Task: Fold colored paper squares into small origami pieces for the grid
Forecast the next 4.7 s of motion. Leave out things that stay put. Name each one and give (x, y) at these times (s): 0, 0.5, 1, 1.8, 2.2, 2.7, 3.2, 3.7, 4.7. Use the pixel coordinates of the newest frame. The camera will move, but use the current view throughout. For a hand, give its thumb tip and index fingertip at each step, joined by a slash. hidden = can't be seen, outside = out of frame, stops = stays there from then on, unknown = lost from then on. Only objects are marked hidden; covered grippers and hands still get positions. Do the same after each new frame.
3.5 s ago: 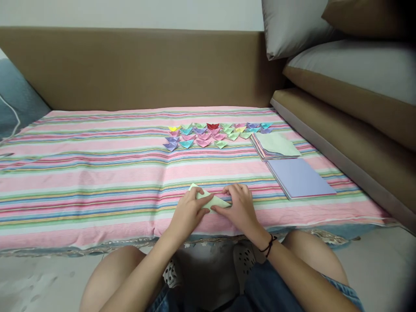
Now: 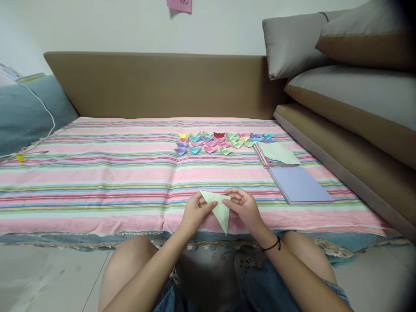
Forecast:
light green origami paper: (219, 209) (225, 212) (223, 220) (226, 219) (233, 208) (233, 198) (221, 199) stops
left hand: (220, 202)/(215, 196) (223, 210)/(219, 206) (222, 206)/(221, 209) (222, 205)/(220, 210) (217, 203)/(215, 208) (207, 190)/(208, 193) (221, 200)/(215, 195) (221, 197)/(217, 190) (220, 198)/(220, 198)
right hand: (223, 200)/(226, 194) (224, 202)/(225, 196) (222, 204)/(223, 206) (225, 202)/(226, 204) (235, 193)/(236, 195) (241, 187)/(243, 188) (231, 196)/(233, 195) (226, 197)/(224, 192) (220, 196)/(219, 192)

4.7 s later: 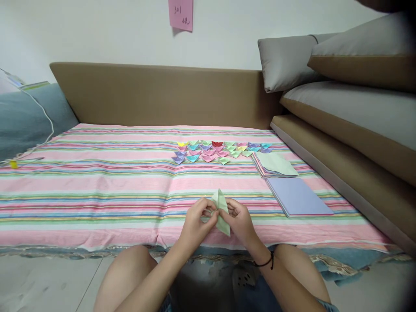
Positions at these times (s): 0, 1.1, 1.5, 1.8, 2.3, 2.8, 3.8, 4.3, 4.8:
light green origami paper: (220, 211) (227, 212) (218, 200) (213, 197) (214, 207) (219, 215) (220, 215) stops
left hand: (217, 211)/(217, 211) (214, 212)/(213, 213) (212, 207)/(206, 208) (211, 206)/(203, 201) (214, 211)/(206, 201) (209, 209)/(211, 200) (209, 210)/(210, 209) (210, 210)/(210, 209) (210, 212)/(211, 213)
right hand: (218, 209)/(217, 205) (220, 213)/(216, 212) (223, 205)/(221, 203) (222, 205)/(220, 199) (219, 211)/(220, 201) (223, 212)/(224, 195) stops

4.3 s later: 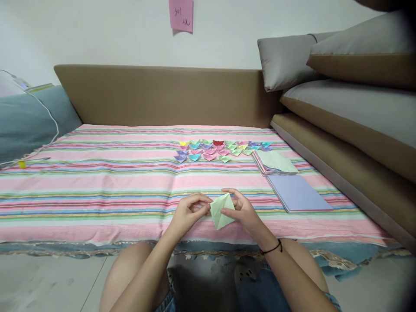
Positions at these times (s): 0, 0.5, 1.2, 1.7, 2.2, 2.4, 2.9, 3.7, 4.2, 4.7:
light green origami paper: (222, 211) (224, 213) (223, 214) (215, 202) (222, 204) (222, 205) (222, 209) (222, 213) (220, 219) (223, 208)
left hand: (212, 206)/(212, 205) (212, 207)/(213, 208) (220, 212)/(213, 203) (209, 202)/(203, 197) (223, 216)/(217, 205) (224, 220)/(219, 210) (216, 214)/(211, 210) (219, 214)/(211, 214) (216, 206)/(211, 211) (217, 208)/(210, 200)
right hand: (222, 211)/(223, 191) (221, 211)/(223, 192) (218, 213)/(223, 196) (228, 200)/(234, 189) (222, 205)/(230, 189) (222, 206)/(230, 190) (222, 208)/(229, 190) (220, 210)/(227, 190) (218, 215)/(223, 192) (222, 205)/(231, 190)

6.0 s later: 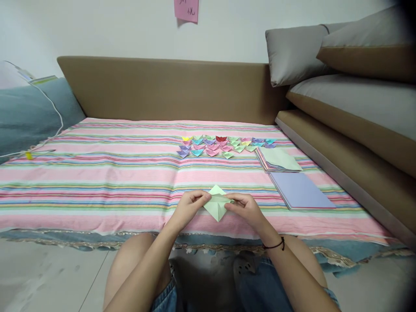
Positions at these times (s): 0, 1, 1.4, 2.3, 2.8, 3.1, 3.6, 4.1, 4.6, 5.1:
left hand: (212, 195)/(214, 201) (216, 201)/(211, 197) (217, 202)/(212, 198) (218, 200)/(212, 202) (218, 201)/(213, 192) (217, 201)/(216, 195) (215, 200)/(212, 188) (223, 208)/(215, 189) (223, 204)/(215, 193) (218, 198)/(219, 193)
right hand: (224, 207)/(220, 199) (221, 211)/(219, 197) (224, 202)/(221, 198) (223, 201)/(228, 201) (223, 201)/(232, 193) (223, 200)/(232, 191) (224, 201)/(230, 190) (225, 198)/(235, 189) (224, 199)/(236, 189) (228, 196)/(240, 186)

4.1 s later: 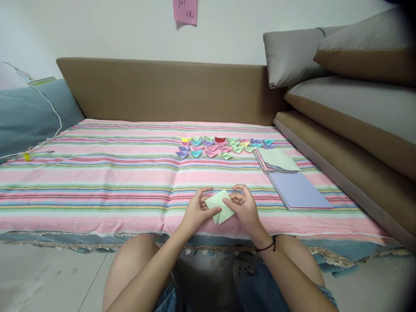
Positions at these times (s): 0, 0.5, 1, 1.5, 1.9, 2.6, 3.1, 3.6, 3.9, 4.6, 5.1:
light green origami paper: (220, 206) (219, 207) (223, 205) (220, 209) (217, 207) (217, 206) (212, 200) (220, 208) (223, 211) (216, 203) (225, 193)
left hand: (222, 208)/(214, 189) (222, 205)/(214, 194) (217, 198)/(218, 194) (221, 206)/(210, 191) (218, 203)/(204, 190) (217, 202)/(203, 191) (212, 197)/(196, 187) (218, 203)/(204, 188) (216, 203)/(206, 189) (199, 185)/(203, 185) (220, 204)/(218, 194)
right hand: (224, 199)/(234, 190) (223, 199)/(235, 190) (227, 197)/(238, 186) (221, 202)/(231, 187) (219, 206)/(227, 184) (219, 204)/(228, 184) (226, 196)/(232, 182) (223, 201)/(229, 185) (225, 199)/(230, 186) (225, 205)/(225, 203) (225, 201)/(228, 196)

